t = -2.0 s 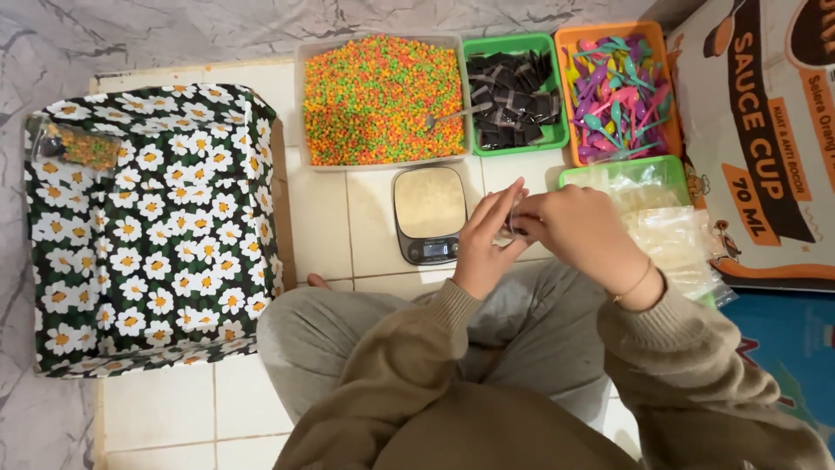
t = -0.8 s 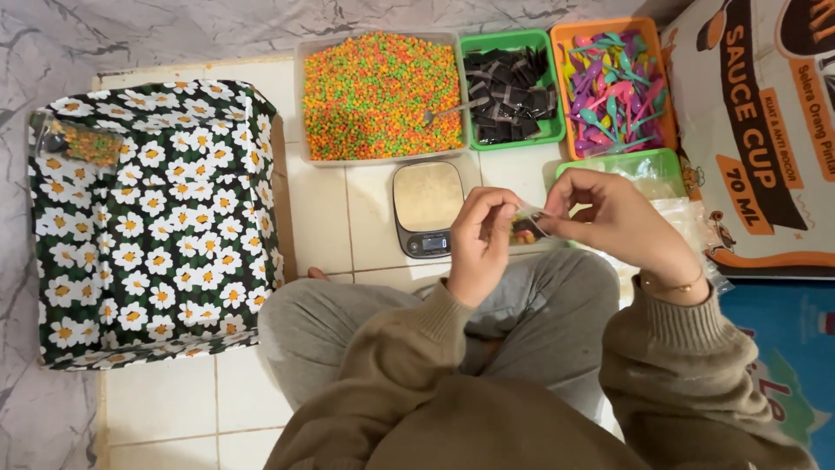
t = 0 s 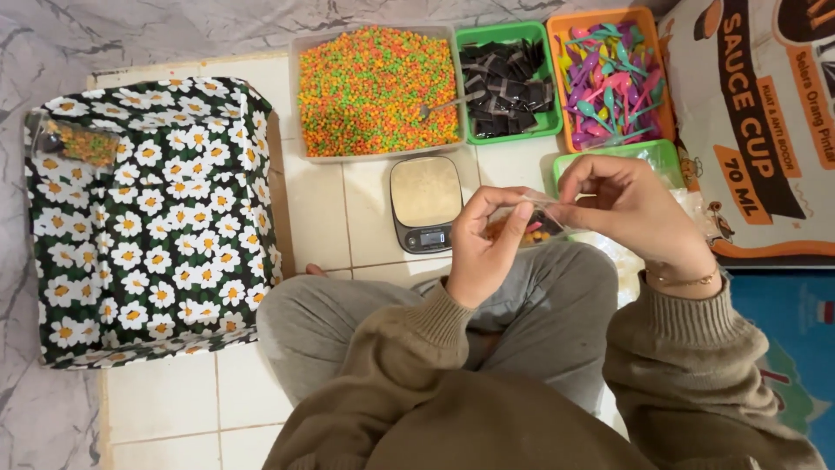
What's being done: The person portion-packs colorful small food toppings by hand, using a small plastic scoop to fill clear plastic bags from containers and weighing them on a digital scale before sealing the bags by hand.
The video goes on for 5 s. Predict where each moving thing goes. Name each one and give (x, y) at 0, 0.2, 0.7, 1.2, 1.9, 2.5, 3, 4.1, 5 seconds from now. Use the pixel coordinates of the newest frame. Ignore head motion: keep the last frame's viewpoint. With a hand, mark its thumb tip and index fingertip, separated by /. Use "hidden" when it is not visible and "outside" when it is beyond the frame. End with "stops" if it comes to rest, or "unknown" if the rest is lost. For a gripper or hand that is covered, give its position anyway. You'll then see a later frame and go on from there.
clear bag of colorful toppings with dark sachet: (528, 223) (527, 224) (531, 232) (518, 239) (516, 237) (498, 235) (450, 190) outside outside
left hand: (527, 214)/(520, 204) (528, 216)/(519, 207) (527, 228)/(527, 210) (529, 232)/(529, 220) (524, 228)/(522, 216) (500, 215)/(507, 216) (479, 208)/(418, 172) (95, 185)/(88, 175) (81, 172)/(70, 170)
right hand: (558, 219)/(566, 207) (570, 210)/(557, 202) (543, 229)/(546, 212) (542, 238)/(544, 221) (538, 236)/(543, 221) (518, 222)/(522, 221) (478, 203)/(481, 194) (330, 242)/(318, 228) (331, 255)/(320, 248)

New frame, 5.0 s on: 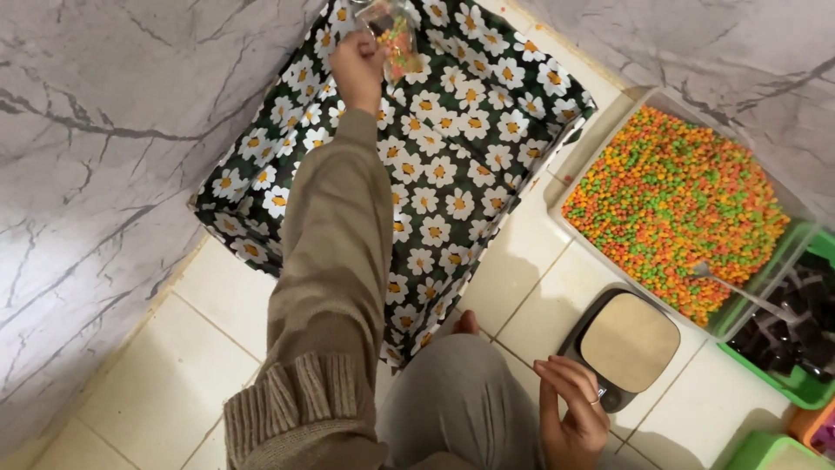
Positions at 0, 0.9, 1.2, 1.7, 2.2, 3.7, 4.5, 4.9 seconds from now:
clear bag of colorful toppings with dark sachet: (395, 47) (394, 26) (467, 94) stops
left hand: (384, 54)/(379, 46) (394, 53)/(378, 44) (395, 61)/(393, 68) outside outside outside outside outside
right hand: (537, 380)/(538, 369) (548, 382)/(548, 368) (564, 399)/(568, 386) outside outside outside outside outside

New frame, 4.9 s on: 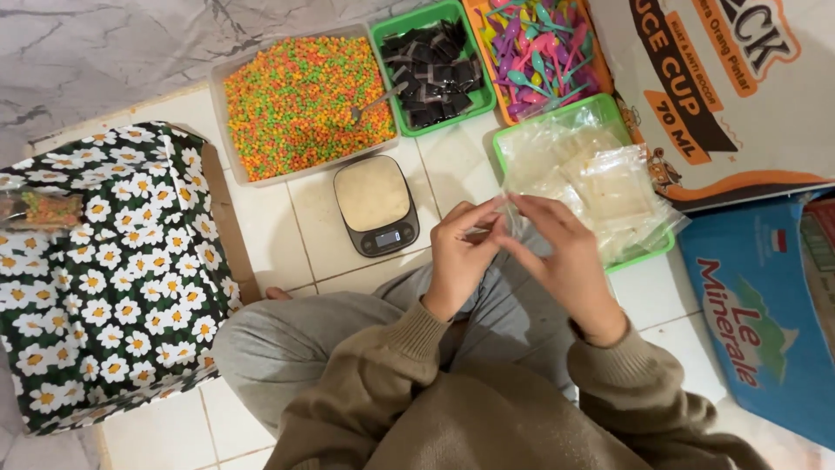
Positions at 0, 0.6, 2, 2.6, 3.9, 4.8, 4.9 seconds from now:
clear zip bag: (506, 222) (485, 217) (451, 162) (446, 185) (468, 206) (385, 190) (369, 176)
small teal plastic spoon: hidden hidden hidden (477, 167) (466, 209) (389, 207) (369, 186)
left hand: (503, 222)/(500, 197) (476, 224)/(481, 195) (469, 177)/(449, 123) (463, 186)/(437, 139) (485, 218)/(463, 168) (410, 215)/(389, 151) (397, 196)/(374, 136)
right hand: (495, 240)/(509, 196) (492, 208)/(486, 198) (530, 101)/(546, 95) (483, 170)/(481, 169) (480, 205)/(479, 211) (401, 194)/(406, 202) (391, 171)/(386, 178)

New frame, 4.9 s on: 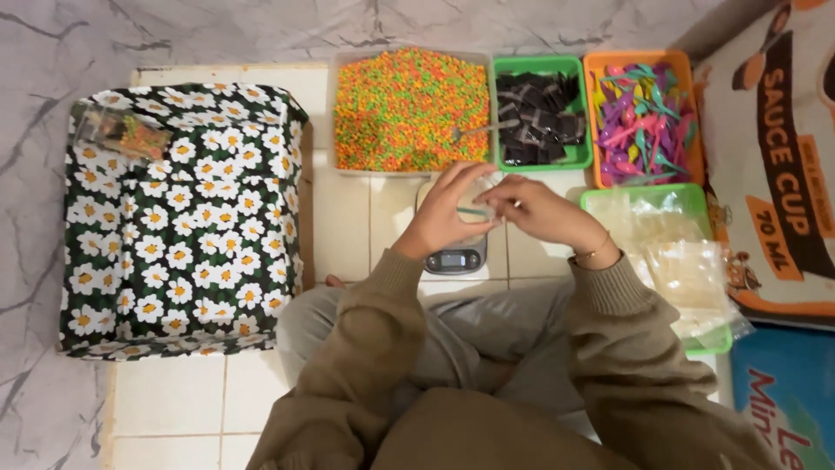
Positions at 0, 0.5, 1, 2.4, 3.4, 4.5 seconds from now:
clear zip bag: (475, 202) (419, 123) (412, 122) (408, 107) (413, 106) (406, 108)
small teal plastic spoon: (472, 211) (415, 136) (409, 135) hidden hidden hidden
metal spoon: (483, 128) (484, 131) (470, 134) (488, 98) (464, 71) (483, 115)
left hand: (494, 229)/(497, 168) (443, 139)/(422, 95) (439, 132)/(411, 94) (431, 117)/(400, 79) stops
right hand: (499, 204)/(490, 208) (500, 122)/(515, 129) (479, 123)/(474, 132) (507, 88)/(504, 95) (514, 40)/(506, 55) (523, 102)/(516, 111)

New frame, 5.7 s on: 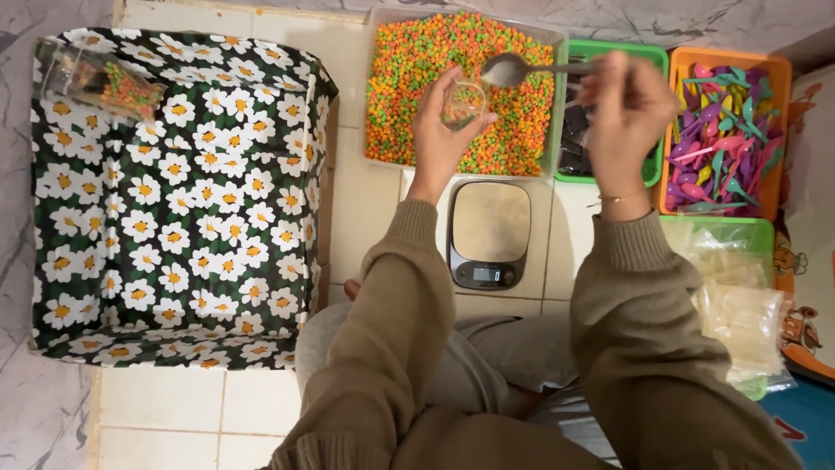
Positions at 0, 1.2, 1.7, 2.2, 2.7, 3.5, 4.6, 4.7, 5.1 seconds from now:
clear zip bag: (463, 104) (469, 103) (466, 105) (467, 103) (467, 104) (467, 104) (473, 101) (486, 99) (510, 107)
metal spoon: (538, 68) (544, 70) (503, 106) (555, 101) (550, 93) (520, 82) hidden hidden hidden
left hand: (495, 120)/(460, 68) (498, 121)/(464, 69) (498, 121)/(464, 68) (499, 119)/(463, 66) (500, 120)/(463, 67) (498, 120)/(459, 64) (510, 116)/(463, 56) (517, 122)/(463, 50) (479, 96)/(485, 75)
right hand: (610, 56)/(592, 65) (623, 45)/(599, 64) (520, 107)/(513, 103) (597, 88)/(582, 101) (622, 83)/(608, 98) (574, 77)/(564, 81) (495, 131)/(497, 108) (505, 117)/(508, 102) (535, 116)/(539, 111)

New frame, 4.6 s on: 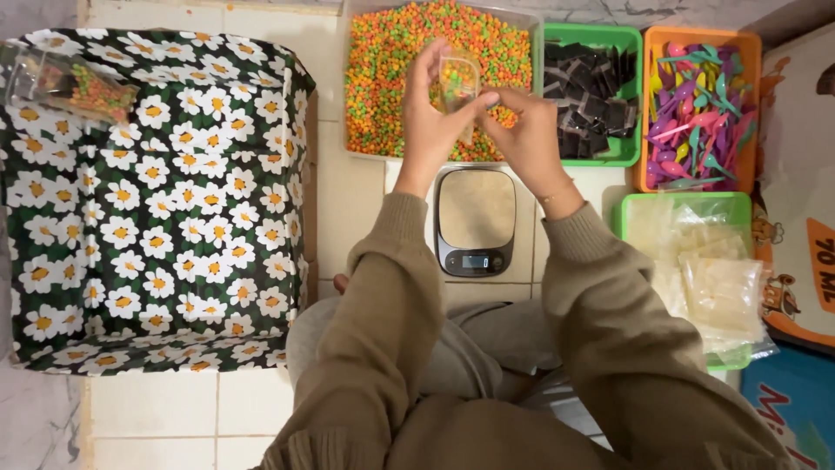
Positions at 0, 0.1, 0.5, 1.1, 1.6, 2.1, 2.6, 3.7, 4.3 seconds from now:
clear zip bag: (457, 87) (469, 85) (494, 93) (497, 126) (505, 117) (503, 101) (499, 96) (484, 210) (479, 206)
left hand: (494, 101)/(444, 41) (502, 107)/(443, 35) (461, 81)/(467, 60) (461, 96)/(450, 63) (450, 91)/(435, 58) (457, 105)/(453, 79) (477, 107)/(473, 62) (437, 195)/(431, 163) (433, 182)/(422, 151)
right hand: (480, 117)/(480, 94) (489, 103)/(491, 87) (520, 100)/(524, 95) (523, 105)/(521, 112) (529, 102)/(528, 102) (529, 101)/(528, 92) (524, 99)/(527, 89) (516, 218)/(516, 220) (526, 215)/(531, 224)

